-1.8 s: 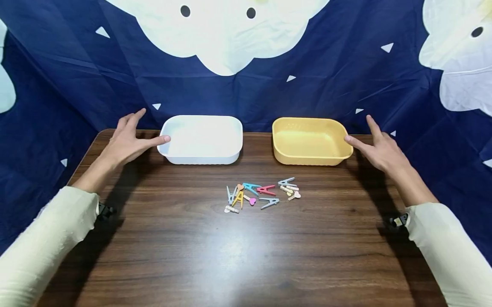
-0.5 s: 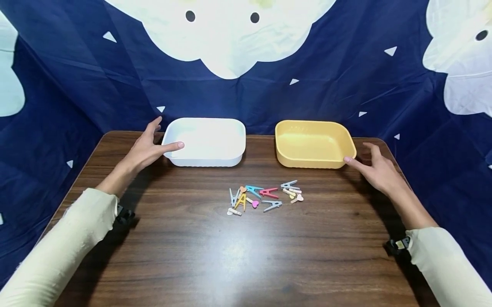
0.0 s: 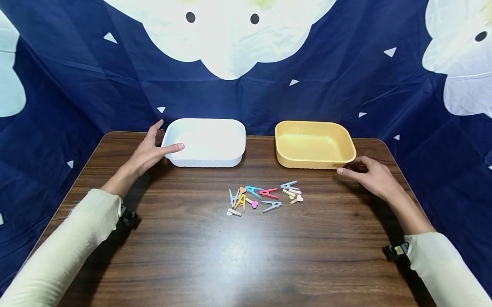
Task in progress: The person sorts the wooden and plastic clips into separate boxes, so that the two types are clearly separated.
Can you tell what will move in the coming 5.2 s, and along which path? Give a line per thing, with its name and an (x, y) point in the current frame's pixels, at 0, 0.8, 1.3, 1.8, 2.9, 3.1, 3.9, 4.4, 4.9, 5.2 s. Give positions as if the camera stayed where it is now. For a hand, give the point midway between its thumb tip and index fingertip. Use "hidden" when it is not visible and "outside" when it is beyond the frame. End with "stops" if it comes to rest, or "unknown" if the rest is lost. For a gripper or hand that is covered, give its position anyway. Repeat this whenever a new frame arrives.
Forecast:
pale blue plastic clothespin: (289, 185) (289, 185) (289, 185) (289, 185) (289, 185) (289, 185) (286, 185) (286, 181) (281, 179) (279, 178)
left hand: (163, 130) (167, 133) (167, 133) (168, 133) (172, 137) (172, 138) unknown
right hand: (340, 166) (325, 179) (310, 182) (300, 183) (287, 184) (287, 185) (285, 184) (285, 180) (281, 178) (277, 177)

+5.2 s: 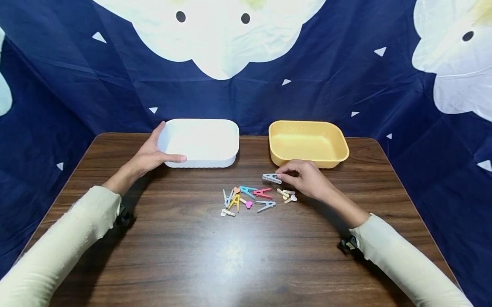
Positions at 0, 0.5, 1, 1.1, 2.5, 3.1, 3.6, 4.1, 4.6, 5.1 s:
pale blue plastic clothespin: (272, 178) (266, 174) (259, 170) (257, 169) (245, 158) (239, 151) (233, 148) (225, 149) (218, 146) (214, 140)
right hand: (270, 177) (264, 173) (257, 169) (256, 168) (244, 156) (238, 149) (231, 147) (224, 147) (218, 144) (213, 139)

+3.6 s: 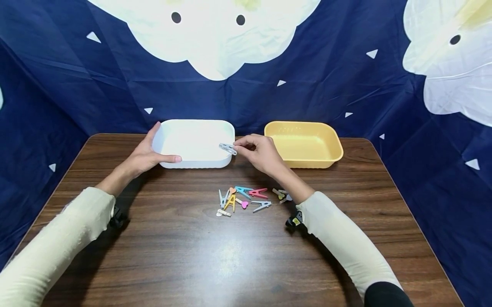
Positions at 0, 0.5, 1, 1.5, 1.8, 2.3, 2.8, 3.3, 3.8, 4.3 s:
pale blue plastic clothespin: (228, 148) (221, 149) (214, 146) (210, 141) (207, 140) (206, 136) (201, 133) (196, 129) (194, 130) (196, 135)
right hand: (227, 147) (220, 148) (214, 145) (209, 139) (207, 138) (206, 133) (200, 130) (196, 127) (193, 127) (190, 126)

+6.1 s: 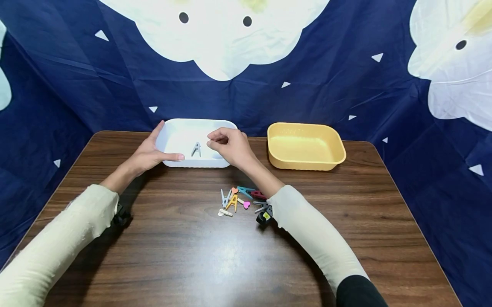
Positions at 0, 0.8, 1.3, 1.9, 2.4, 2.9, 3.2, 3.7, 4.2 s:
right hand: (201, 140) (212, 143) (216, 146) (221, 150) (226, 153) (231, 158) (234, 161) (240, 166) (247, 171)

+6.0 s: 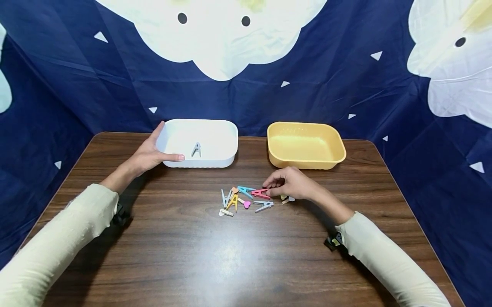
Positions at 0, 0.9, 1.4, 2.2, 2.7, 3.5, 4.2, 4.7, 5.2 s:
red plastic clothespin: (261, 193) (261, 193) (258, 190) (252, 181) (246, 176) (240, 170) (233, 163) (228, 158) (224, 154)
right hand: (259, 192) (258, 192) (258, 188) (251, 180) (244, 176) (239, 170) (232, 163) (228, 157) (225, 153)

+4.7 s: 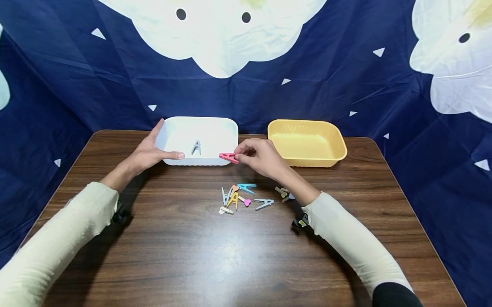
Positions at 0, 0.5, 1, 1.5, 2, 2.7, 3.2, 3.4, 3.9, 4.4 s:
red plastic clothespin: (228, 157) (224, 153) (222, 149) (217, 145) (213, 145) (210, 140) (208, 138) (207, 138) (205, 132) (206, 129)
right hand: (229, 156) (225, 151) (223, 146) (218, 143) (215, 143) (212, 140) (212, 138) (210, 138) (207, 132) (208, 129)

